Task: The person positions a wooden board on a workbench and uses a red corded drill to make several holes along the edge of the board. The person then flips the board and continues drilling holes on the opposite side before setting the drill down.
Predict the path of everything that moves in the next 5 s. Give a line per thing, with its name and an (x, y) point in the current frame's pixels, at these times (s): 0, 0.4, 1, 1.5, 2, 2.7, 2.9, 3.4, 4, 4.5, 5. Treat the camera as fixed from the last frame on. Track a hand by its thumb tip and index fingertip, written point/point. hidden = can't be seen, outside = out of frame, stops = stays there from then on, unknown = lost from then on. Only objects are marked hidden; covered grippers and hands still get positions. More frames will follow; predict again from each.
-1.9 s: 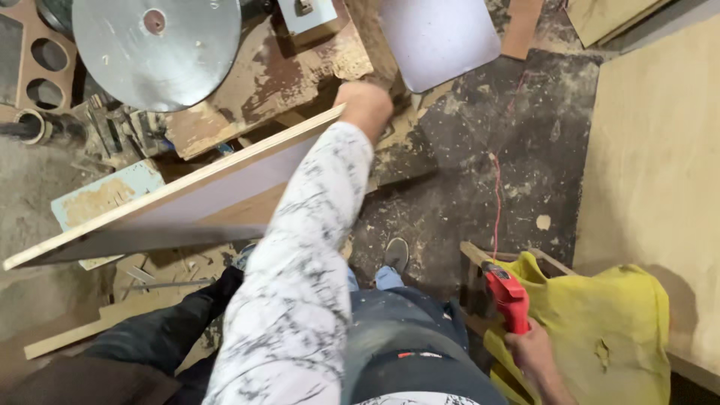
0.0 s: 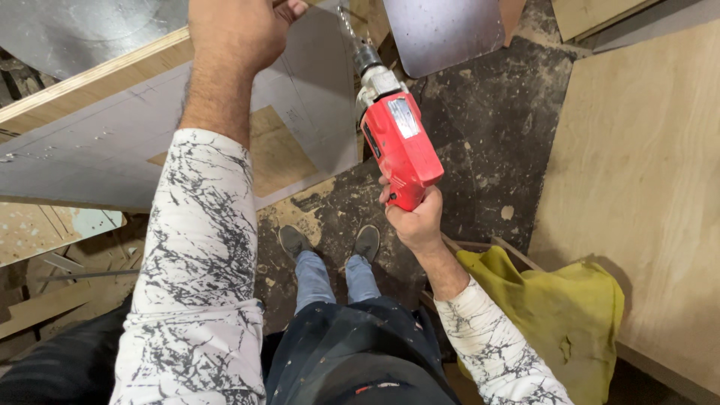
plywood board with white paper template: (253, 126) (179, 129) (174, 124) (170, 140) (175, 139) (185, 137) (190, 141) (181, 141) (200, 134) stops
red corded drill: (397, 135) (396, 137) (388, 141) (375, 123) (367, 109) (330, 216) (306, 219) (344, 171) (344, 161) stops
left hand: (305, 3)/(279, 4) (304, 6)/(264, 4) (303, 5)/(268, 9) (283, 6)/(250, 17) (287, 9)/(250, 13) (106, 67)/(88, 71) (115, 86)/(88, 104) (212, 43)/(180, 27) (231, 39)/(201, 32) (228, 37)/(202, 30) (226, 34)/(194, 42)
right hand: (393, 204)/(386, 182) (392, 203)/(386, 181) (383, 196)/(379, 176) (381, 180)/(378, 160) (359, 184)/(357, 159) (349, 274)/(334, 252) (327, 274)/(310, 256) (342, 237)/(337, 209) (344, 226)/(337, 199) (345, 224)/(336, 198) (346, 211)/(338, 186)

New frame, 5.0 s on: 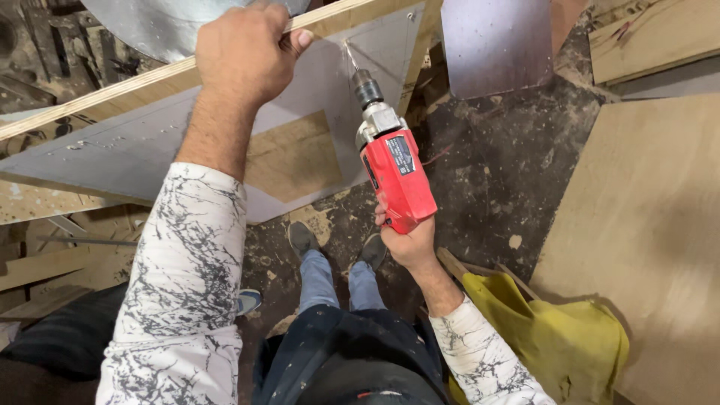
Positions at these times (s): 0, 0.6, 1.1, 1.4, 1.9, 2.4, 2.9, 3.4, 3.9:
plywood board with white paper template: (259, 121) (267, 122) (268, 120) (257, 125) (247, 131) (238, 137) (239, 137) (216, 152) (219, 161)
red corded drill: (394, 169) (381, 145) (400, 234) (379, 249) (302, 220) (297, 207) (298, 208) (277, 219) (292, 226)
left hand: (310, 30)/(276, 33) (315, 44)/(280, 38) (323, 42)/(286, 10) (159, 49)/(133, 52) (151, 71)/(122, 83) (157, 72)/(126, 83) (158, 74)/(130, 84) (132, 102)/(112, 127) (136, 127)/(117, 152)
right hand: (387, 221)/(384, 195) (369, 213)/(368, 190) (388, 286)/(386, 255) (381, 304)/(369, 279) (315, 283)/(304, 267) (306, 269)/(296, 256) (300, 264)/(291, 248) (294, 269)/(292, 246) (312, 274)/(308, 253)

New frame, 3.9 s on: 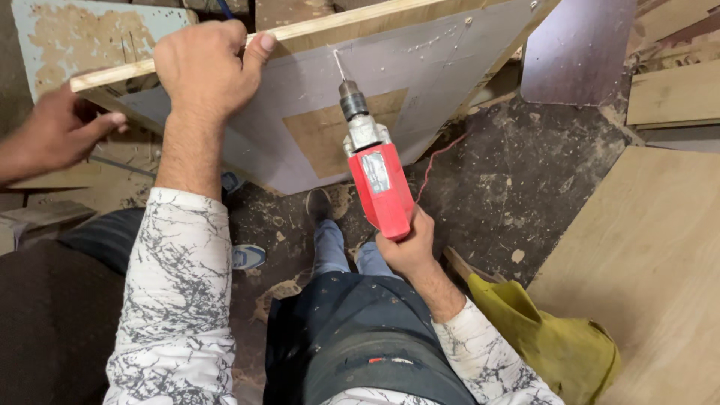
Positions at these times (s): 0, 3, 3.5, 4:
red corded drill: (377, 178) (216, 185) (202, 157) (199, 176)
right hand: (385, 228)/(388, 207) (252, 234)/(258, 217) (250, 212)/(249, 194) (255, 232)/(246, 212)

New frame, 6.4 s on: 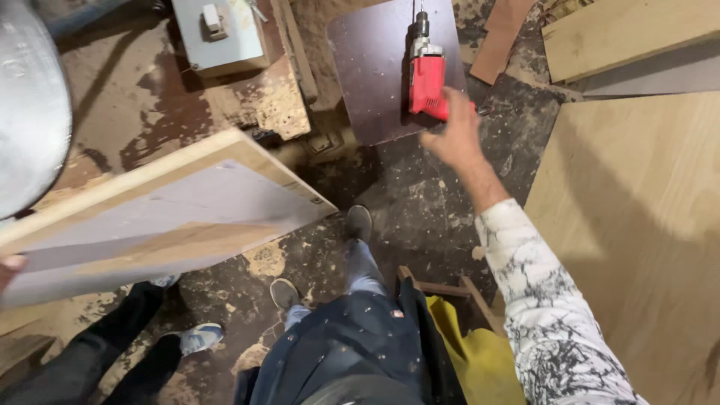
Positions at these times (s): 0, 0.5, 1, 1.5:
plywood board with white paper template: (180, 225) (123, 381) outside outside
left hand: (80, 300)/(32, 300) outside outside outside
right hand: (425, 131)/(446, 84) (255, 347)/(271, 316) outside outside

